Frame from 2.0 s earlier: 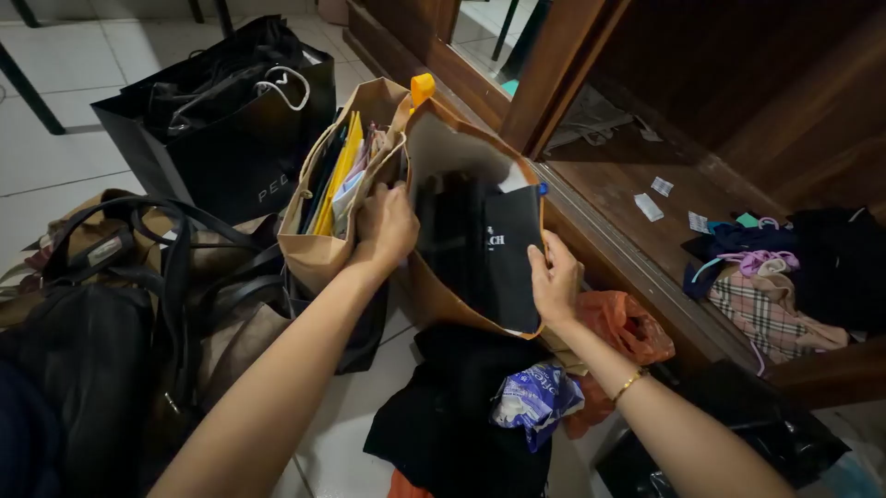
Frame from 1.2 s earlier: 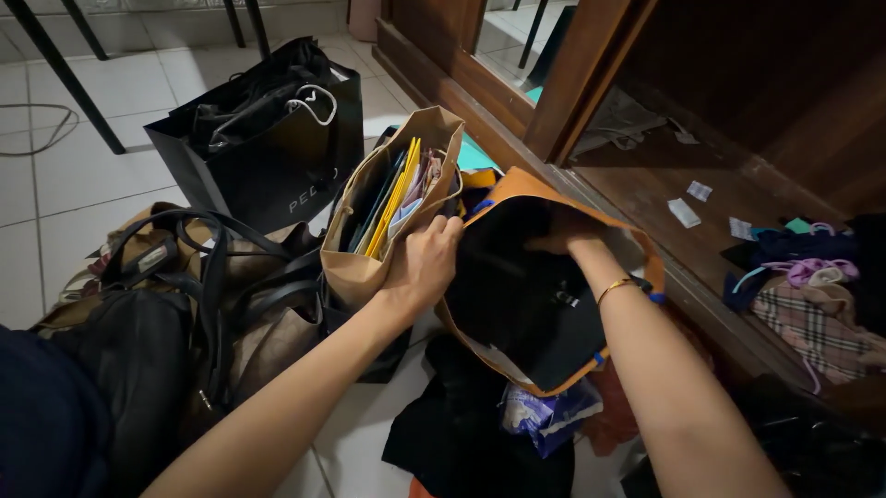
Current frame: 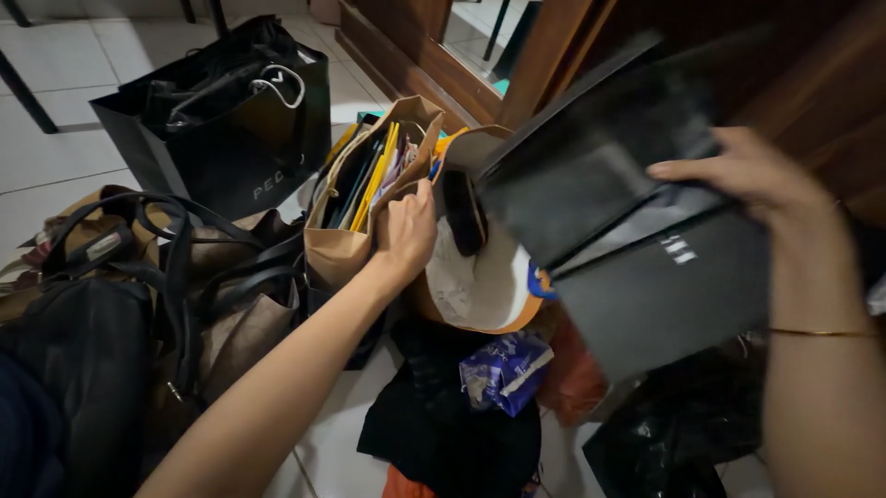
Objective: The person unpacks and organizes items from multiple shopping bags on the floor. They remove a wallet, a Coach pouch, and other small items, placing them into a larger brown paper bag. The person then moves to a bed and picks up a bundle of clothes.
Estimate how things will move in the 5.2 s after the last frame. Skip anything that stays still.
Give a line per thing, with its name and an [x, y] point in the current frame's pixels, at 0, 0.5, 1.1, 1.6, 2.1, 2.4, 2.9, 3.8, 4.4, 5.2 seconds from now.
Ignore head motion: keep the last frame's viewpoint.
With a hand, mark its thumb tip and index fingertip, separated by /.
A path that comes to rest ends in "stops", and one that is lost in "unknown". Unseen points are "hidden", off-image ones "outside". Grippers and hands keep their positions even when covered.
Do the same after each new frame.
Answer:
orange paper bag with blue handles: [478, 235] [498, 224] [502, 225] [500, 225] [497, 221] [498, 224] [500, 223] [492, 215] [508, 226] [520, 241]
brown paper bag filled with folded bags: [371, 191] [366, 186] [367, 185] [365, 188] [367, 187] [377, 187] [379, 191] [382, 188] [380, 191] [405, 209]
flat black Coach bag: [664, 284] [679, 335] [560, 357] [569, 339] stops
black zip pouch with tan trim: [464, 212] [464, 212] [464, 212] [462, 201] [453, 190] [506, 162] [495, 168] [466, 196] [451, 210] [568, 402]
white cloth drawstring bag: [450, 281] [450, 281] [450, 281] [450, 281] [456, 246] [539, 224] [522, 230] [478, 252] [457, 262] [694, 468]
green plastic packet: hidden hidden hidden hidden hidden [478, 222] [449, 261] [442, 279] [437, 290] outside
folded black paper bag: [581, 166] [653, 242] [583, 297] hidden hidden hidden hidden hidden hidden hidden
left hand: [420, 204]/[424, 195] [414, 202]/[417, 196] [416, 200]/[418, 192] [414, 203]/[418, 192] [423, 197]/[422, 199] [428, 206]/[431, 203] [431, 208]/[434, 206] [432, 218]/[439, 208] [429, 215]/[434, 208] [483, 226]/[467, 221]
right hand: [657, 175]/[664, 161] [699, 287]/[701, 301] [582, 325]/[598, 329] [443, 235]/[485, 219] [461, 232]/[461, 231] [544, 216]/[536, 220] [525, 205]/[515, 210] [430, 259]/[433, 251] [449, 267]/[455, 268] [681, 460]/[663, 437]

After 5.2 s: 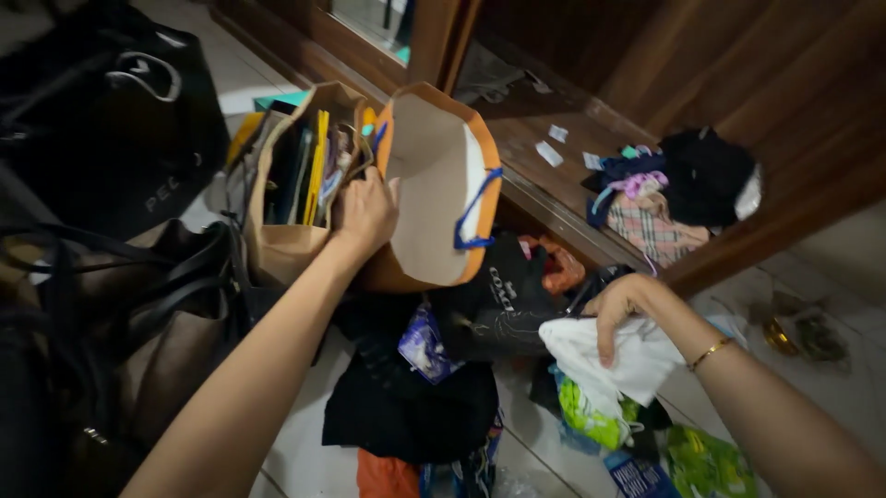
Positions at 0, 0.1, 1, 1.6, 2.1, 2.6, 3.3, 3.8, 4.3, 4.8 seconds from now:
orange paper bag with blue handles: [432, 191] [432, 193] [411, 198] stops
brown paper bag filled with folded bags: [307, 180] [302, 178] [287, 170] [269, 169] [182, 30] outside [627, 93] [510, 152] stops
black paper bag with white interior: hidden hidden [252, 278] [250, 273] [254, 212] [282, 182] [296, 174] [296, 174] [286, 202] [305, 220]
black zip pouch with tan trim: [505, 332] [514, 317] hidden hidden [454, 289] stops
white cloth drawstring bag: [609, 357] [604, 348] hidden hidden hidden [505, 398] hidden hidden hidden hidden
left hand: [394, 183]/[377, 181] [399, 178]/[377, 177] [248, 185]/[212, 137] [239, 195]/[218, 183] [215, 192]/[201, 162] [216, 190]/[211, 174] [396, 186]/[391, 149] [311, 168]/[304, 135] [229, 194]/[223, 192] [204, 237]/[209, 213]
right hand: [606, 356]/[592, 341] [588, 335]/[591, 317] [272, 120]/[330, 138] [304, 140]/[321, 143] outside/[409, 12] outside [642, 72]/[651, 80] [532, 112]/[570, 43] [322, 194]/[305, 184] [336, 275]/[347, 283]

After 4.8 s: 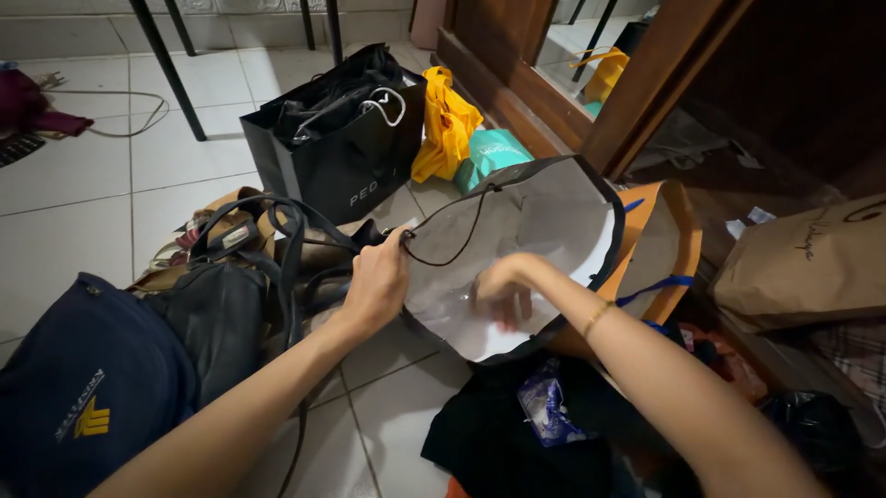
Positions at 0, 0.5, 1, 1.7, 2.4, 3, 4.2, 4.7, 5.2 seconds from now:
orange paper bag with blue handles: [640, 270] [640, 270] [640, 270] [605, 279] [577, 240] [676, 236] [592, 189] [575, 185] [594, 189]
black paper bag with white interior: [509, 263] [508, 258] [495, 235] [479, 236] [472, 234] [476, 253] [436, 305] [448, 313] [439, 326]
left hand: [402, 246]/[411, 226] [402, 254]/[409, 228] [398, 225]/[403, 207] [408, 211]/[406, 199] [487, 253]/[486, 250] [458, 254]/[473, 241] [464, 284]/[428, 214] [479, 292]/[426, 224] [447, 275]/[467, 241]
right hand: [483, 311]/[489, 322] [472, 240]/[472, 250] [397, 247]/[413, 246] [639, 179]/[648, 179] [528, 210]/[564, 233] [748, 183]/[747, 192] [666, 122]/[657, 149] [651, 129]/[645, 154] [655, 138]/[661, 157]

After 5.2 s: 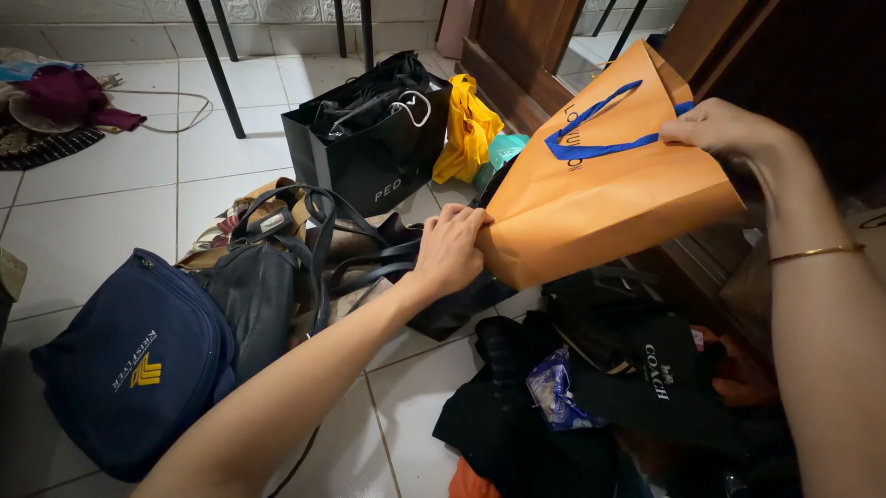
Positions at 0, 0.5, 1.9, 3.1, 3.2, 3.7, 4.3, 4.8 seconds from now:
orange paper bag with blue handles: [606, 177] [566, 178] [539, 200] [519, 197] stops
brown paper bag filled with folded bags: [865, 256] [865, 256] [865, 256] [865, 256] [865, 256] [865, 256] [885, 248] [816, 80]
left hand: [469, 252]/[488, 221] [452, 263]/[448, 252] [462, 224]/[454, 225] [455, 224]/[447, 226] [461, 205]/[445, 209] [698, 252]/[702, 228] [669, 281]/[675, 264] [509, 186]/[498, 117]
right hand: [664, 135]/[669, 153] [610, 128]/[621, 135] [598, 165]/[590, 156] [483, 236]/[491, 206] [483, 242]/[491, 226] [869, 213]/outside outside outside

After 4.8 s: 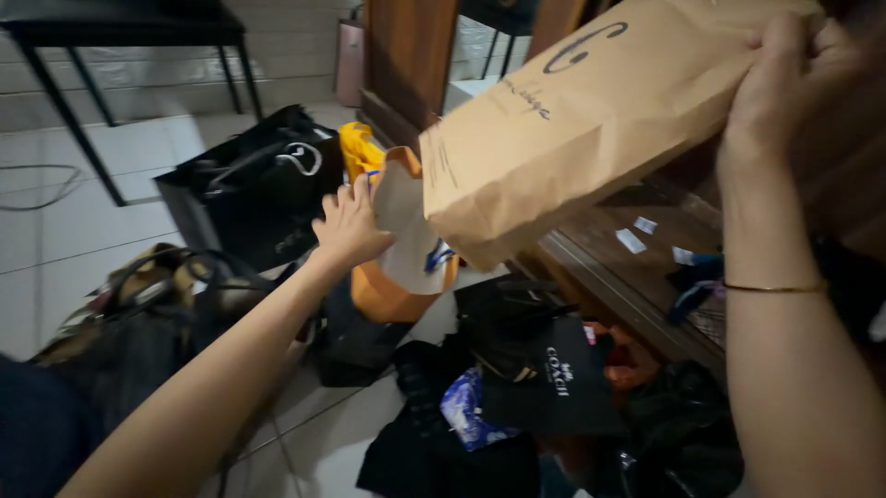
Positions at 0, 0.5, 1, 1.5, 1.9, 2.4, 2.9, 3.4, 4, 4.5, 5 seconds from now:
orange paper bag with blue handles: [401, 242] [388, 266] [386, 265] [394, 285] [402, 275] [400, 295] [400, 281] [366, 303] stops
brown paper bag filled with folded bags: [588, 125] [471, 155] [402, 196] [427, 212] [427, 180] [436, 213] [439, 209] [431, 212] [421, 219] [421, 219] [408, 202]
flat black Coach bag: [551, 376] [551, 376] [551, 376] [551, 376] [551, 376] [551, 376] [551, 376] [551, 376] [554, 384] [550, 340] [587, 266]
black paper bag with white interior: [353, 343] [353, 343] [353, 343] [351, 348] [375, 338] [370, 346] [354, 342] stops
black zip pouch with tan trim: [501, 351] [501, 351] [501, 351] [501, 351] [501, 351] [501, 351] [501, 351] [501, 351] [501, 351] [478, 338] [462, 351]
left hand: [385, 236]/[365, 176] [369, 228]/[355, 229] [351, 219]/[348, 221] [361, 234]/[359, 232] [379, 220]/[376, 218] [384, 244]/[380, 237] [386, 217]/[378, 233] [400, 210]/[393, 190] [475, 356]/[490, 346] [487, 330]/[497, 312] [436, 239]/[441, 209]
right hand: [775, 48]/[759, 72] [550, 106]/[547, 120] [421, 184]/[425, 178] [436, 244]/[425, 253] [440, 231]/[442, 220] [439, 255]/[450, 246] [455, 235]/[450, 252] [494, 224]/[475, 241] [577, 351]/[588, 353] [570, 336]/[575, 341] [612, 236]/[633, 222]

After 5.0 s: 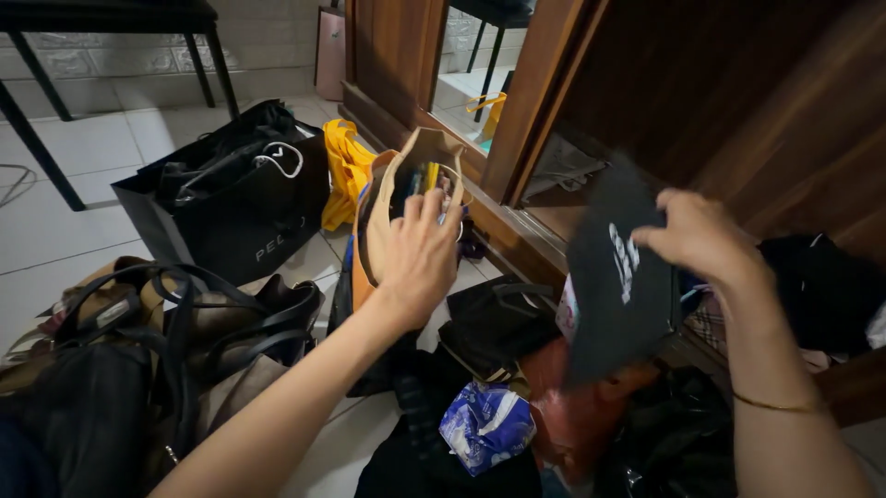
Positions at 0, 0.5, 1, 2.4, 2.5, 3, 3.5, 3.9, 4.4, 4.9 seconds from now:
orange paper bag with blue handles: [367, 263] [367, 263] [367, 263] [367, 263] [367, 263] [367, 263] [367, 263] [367, 263] [384, 306] [389, 308]
brown paper bag filled with folded bags: [419, 201] [416, 220] [407, 238] [422, 225] [422, 224] [389, 241] [399, 231] [403, 223] stops
flat black Coach bag: [620, 270] [552, 119] [405, 143] [405, 186] [403, 180] [377, 145] [400, 185] [389, 193] stops
left hand: [452, 241]/[457, 208] [394, 232]/[387, 183] [401, 243]/[378, 154] [395, 233]/[380, 173] [391, 233]/[383, 176] [371, 210]/[354, 188] [358, 211]/[351, 163] [358, 209]/[345, 152] [347, 214]/[335, 193] [350, 243]/[344, 245]
right hand: [637, 234]/[657, 219] [597, 115]/[675, 55] [455, 139]/[489, 91] [393, 221]/[404, 202] [403, 217]/[415, 207] [404, 164]/[408, 167] [408, 176]/[421, 161] [390, 189]/[409, 147] [428, 274]/[423, 272] [391, 199]/[409, 201]

